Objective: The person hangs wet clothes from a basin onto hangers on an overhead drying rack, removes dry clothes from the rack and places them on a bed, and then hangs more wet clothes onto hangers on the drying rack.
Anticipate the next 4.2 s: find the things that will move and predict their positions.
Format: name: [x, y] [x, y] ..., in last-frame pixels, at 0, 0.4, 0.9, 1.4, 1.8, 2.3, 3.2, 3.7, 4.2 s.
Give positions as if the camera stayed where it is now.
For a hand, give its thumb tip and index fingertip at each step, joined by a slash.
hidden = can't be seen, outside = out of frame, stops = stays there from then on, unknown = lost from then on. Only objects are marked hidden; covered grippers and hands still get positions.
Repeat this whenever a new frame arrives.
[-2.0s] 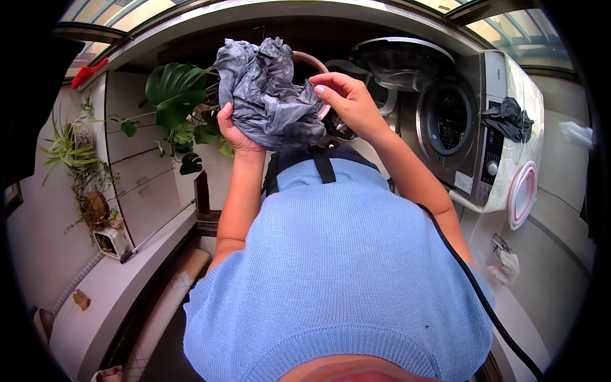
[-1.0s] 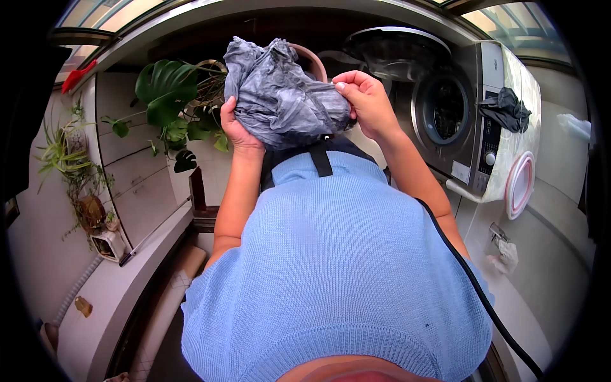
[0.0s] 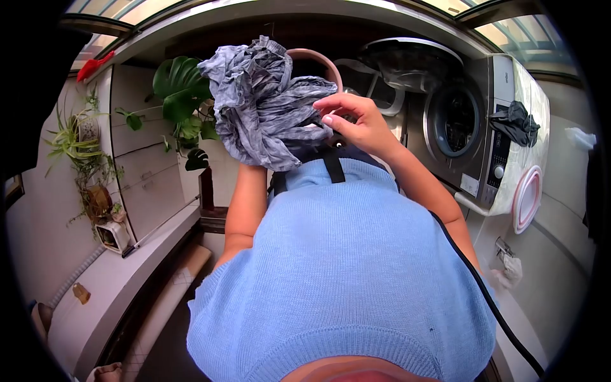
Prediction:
grey patterned pants: [263, 103] [280, 105] [262, 115] [264, 112] [266, 113] [271, 115] [261, 112] [259, 105] [265, 104]
left hand: [223, 120]/[249, 83] [232, 113]/[260, 78] [224, 131]/[250, 89] [227, 114]/[243, 88] [232, 112]/[248, 84] [234, 114]/[247, 92] [225, 109]/[240, 81] [226, 102]/[244, 74] [224, 105]/[237, 79]
right hand: [328, 120]/[317, 107] [329, 90]/[325, 84] [371, 72]/[364, 77] [318, 126]/[314, 125] [308, 142]/[296, 131] [320, 118]/[311, 116] [318, 171]/[312, 172] [327, 142]/[317, 133] [310, 124]/[309, 123]

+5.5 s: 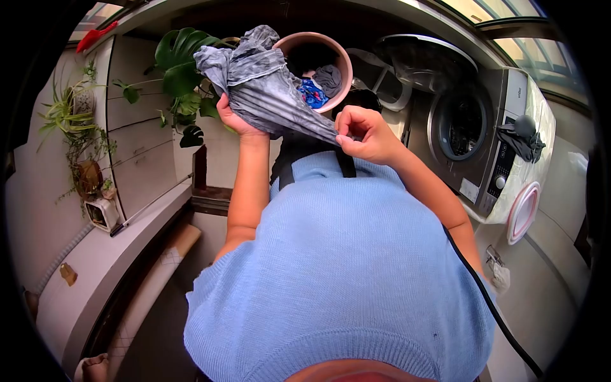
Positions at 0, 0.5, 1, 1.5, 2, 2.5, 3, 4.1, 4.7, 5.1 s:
grey patterned pants: [263, 88] [278, 84] [277, 76] [371, 79] [382, 99] [393, 135] [381, 101] [364, 107] [325, 42] [321, 55]
left hand: [222, 94]/[237, 67] [230, 95]/[258, 64] [273, 67]/[260, 53] [321, 88]/[300, 65] [350, 97]/[360, 83] [372, 113]/[387, 112] [327, 74]/[350, 82] [352, 147]/[370, 146] [277, 61]/[290, 38] [305, 59]/[293, 26]
right hand: [339, 141]/[345, 137] [340, 83]/[341, 52] [339, 104]/[345, 78] [376, 66]/[374, 55] [418, 84]/[412, 73] [470, 132]/[413, 76] [390, 110]/[407, 103] [349, 75]/[348, 74] [345, 30]/[357, 20] [367, 37]/[361, 38]

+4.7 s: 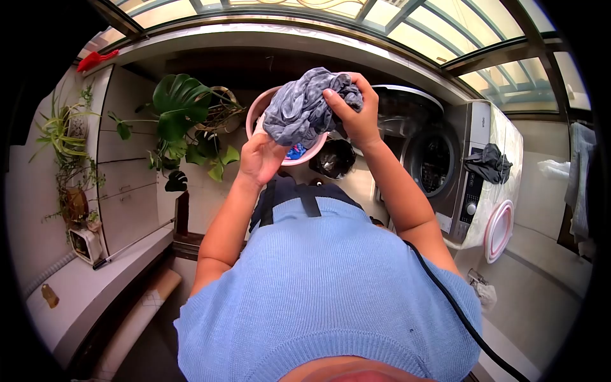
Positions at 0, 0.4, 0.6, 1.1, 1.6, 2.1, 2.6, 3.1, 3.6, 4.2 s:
grey patterned pants: [307, 105] [304, 118] [315, 120] [301, 108] [301, 117] [279, 129] [282, 131] [285, 135] [285, 159] [233, 252]
left hand: [269, 122]/[278, 100] [292, 122]/[283, 92] [312, 131]/[305, 98] [330, 151]/[333, 142] [335, 129]/[332, 125] [330, 127]/[332, 119] [326, 136]/[330, 128] [321, 155]/[327, 148] [267, 176]/[261, 159] [202, 273]/[199, 257]
right hand: [324, 96]/[334, 86] [341, 101]/[336, 101] [345, 94]/[327, 92] [289, 85]/[287, 93] [274, 108]/[279, 104] [276, 112]/[278, 111] [274, 115]/[278, 116] [278, 123]/[282, 122] [304, 140]/[294, 131] [251, 249]/[246, 240]

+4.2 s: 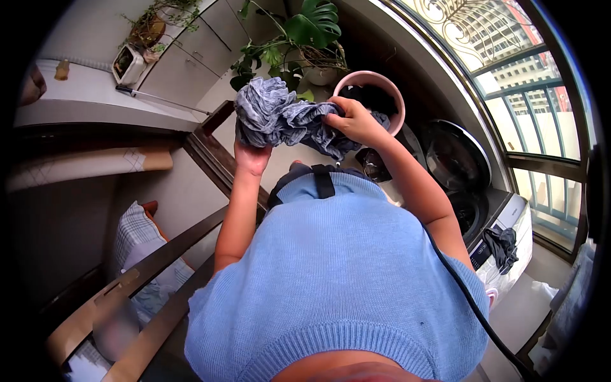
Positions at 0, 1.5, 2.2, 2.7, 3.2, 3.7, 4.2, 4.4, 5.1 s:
grey patterned pants: [296, 119] [214, 139] [241, 142] [218, 128] [230, 157] [202, 189] [170, 171] [174, 157] [146, 200]
left hand: [242, 122]/[254, 109] [157, 153]/[158, 144] [161, 185]/[163, 176] [133, 202]/[134, 189] [141, 207]/[140, 196] [115, 180]/[114, 165] [114, 154]/[118, 130] [118, 142]/[122, 120] [108, 208]/[97, 186]
right hand: [326, 119]/[324, 113] [262, 84]/[261, 74] [301, 91]/[285, 93] [264, 2]/[244, 5] [338, 45]/[298, 48] unknown

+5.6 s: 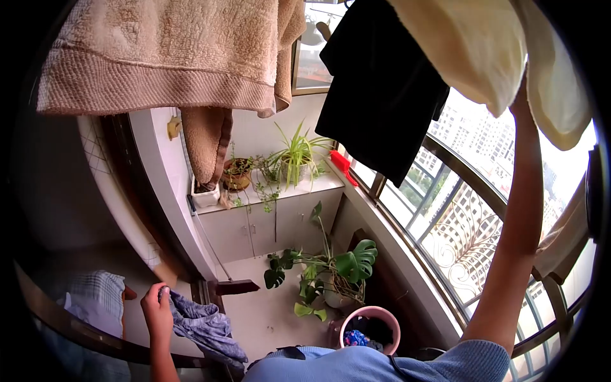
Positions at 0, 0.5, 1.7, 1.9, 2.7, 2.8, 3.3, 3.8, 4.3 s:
grey patterned pants: [205, 327] [228, 333] [289, 335] [326, 344] [289, 350] [286, 353] [271, 358] [294, 356] [341, 344]
wide silver metal hanger: hidden [422, 194] [338, 337] [348, 320] [350, 294] [348, 300] [282, 328] [302, 341] [337, 326]
left hand: [164, 289]/[162, 285] [188, 308]/[183, 310] [267, 334]/[265, 307] [311, 350]/[318, 323] [279, 334]/[263, 315] [278, 339]/[259, 320] [209, 359]/[193, 346] [242, 366]/[216, 341] [243, 302]/[242, 295]
right hand: [499, 65]/[499, 59] [420, 261]/[424, 263] [388, 319]/[378, 311] [392, 312]/[385, 301] [314, 349]/[306, 325] [311, 359]/[296, 339] [352, 324]/[348, 322] [358, 329]/[341, 312] [427, 309]/[407, 294]

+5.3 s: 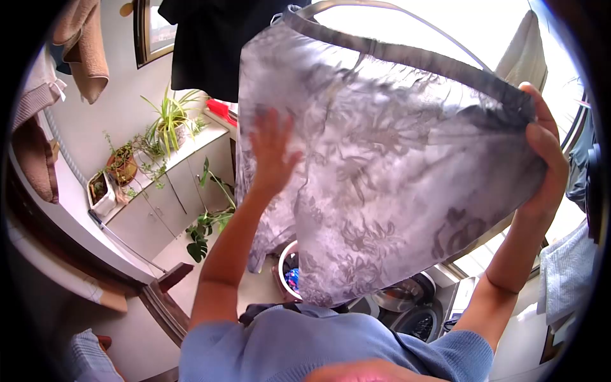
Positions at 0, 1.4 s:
grey patterned pants: [377, 162] [394, 16]
left hand: [299, 153]/[287, 121] [291, 152]/[299, 147]

